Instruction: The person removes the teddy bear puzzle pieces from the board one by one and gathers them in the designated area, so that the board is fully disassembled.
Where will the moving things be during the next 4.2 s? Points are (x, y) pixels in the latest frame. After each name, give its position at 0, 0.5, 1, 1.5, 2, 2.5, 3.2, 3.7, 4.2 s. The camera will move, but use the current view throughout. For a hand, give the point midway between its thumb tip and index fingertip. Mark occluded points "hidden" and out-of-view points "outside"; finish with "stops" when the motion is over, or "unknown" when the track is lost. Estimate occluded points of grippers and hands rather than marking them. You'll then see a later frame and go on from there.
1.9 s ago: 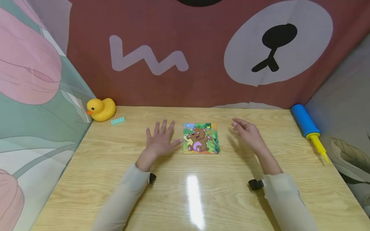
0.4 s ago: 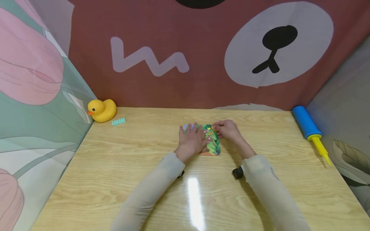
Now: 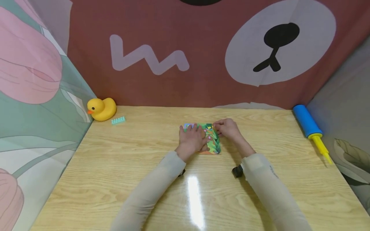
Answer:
green and orange corner puzzle piece: (210, 128) (210, 128) (210, 128) (211, 128) (226, 126) (238, 127) (252, 130) (257, 133) (257, 133)
right hand: (215, 125) (216, 125) (216, 124) (216, 124) (230, 122) (244, 123) (258, 125) (263, 128) (264, 129)

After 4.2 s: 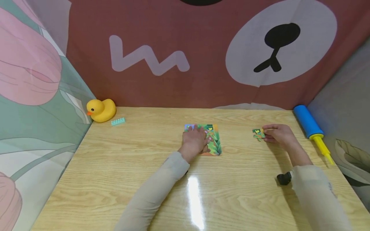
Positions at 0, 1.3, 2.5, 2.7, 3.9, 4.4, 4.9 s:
left hand: (208, 133) (207, 135) (197, 130) (198, 132) unknown
right hand: (265, 129) (258, 123) (212, 125) (212, 127) (208, 127) (209, 126) (215, 125)

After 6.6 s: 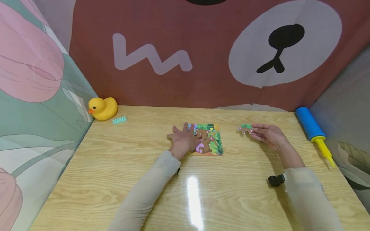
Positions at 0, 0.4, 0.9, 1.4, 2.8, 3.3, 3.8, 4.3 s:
right hand: (254, 128) (255, 130) (256, 129) (255, 126) (199, 132) stops

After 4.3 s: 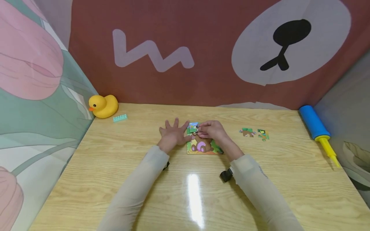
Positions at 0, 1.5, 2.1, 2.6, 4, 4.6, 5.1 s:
blue sky corner puzzle piece: (194, 128) (233, 128) (237, 130) (236, 131) (235, 131) hidden hidden
right hand: (200, 128) (240, 127) (245, 129) (246, 129) (247, 127) (234, 129) (222, 132)

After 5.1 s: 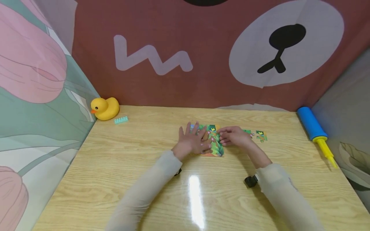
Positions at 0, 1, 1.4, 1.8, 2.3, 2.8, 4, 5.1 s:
puzzle piece with bear paw and leaves: (215, 139) (215, 138) (215, 138) (215, 138) (215, 137) (214, 136) (242, 138) (263, 146)
right hand: (221, 133) (219, 134) (219, 134) (219, 134) (219, 133) (219, 131) (248, 134) (269, 142)

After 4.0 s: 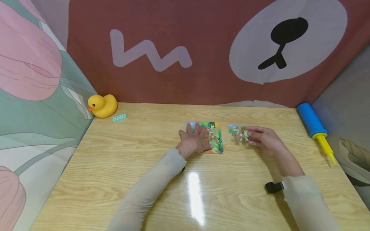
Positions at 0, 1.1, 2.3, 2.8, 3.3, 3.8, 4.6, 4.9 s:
puzzle piece with bear paw and leaves: (242, 135) (263, 144) stops
right hand: (248, 131) (269, 139) (257, 131) (225, 128) (211, 132) (210, 133) stops

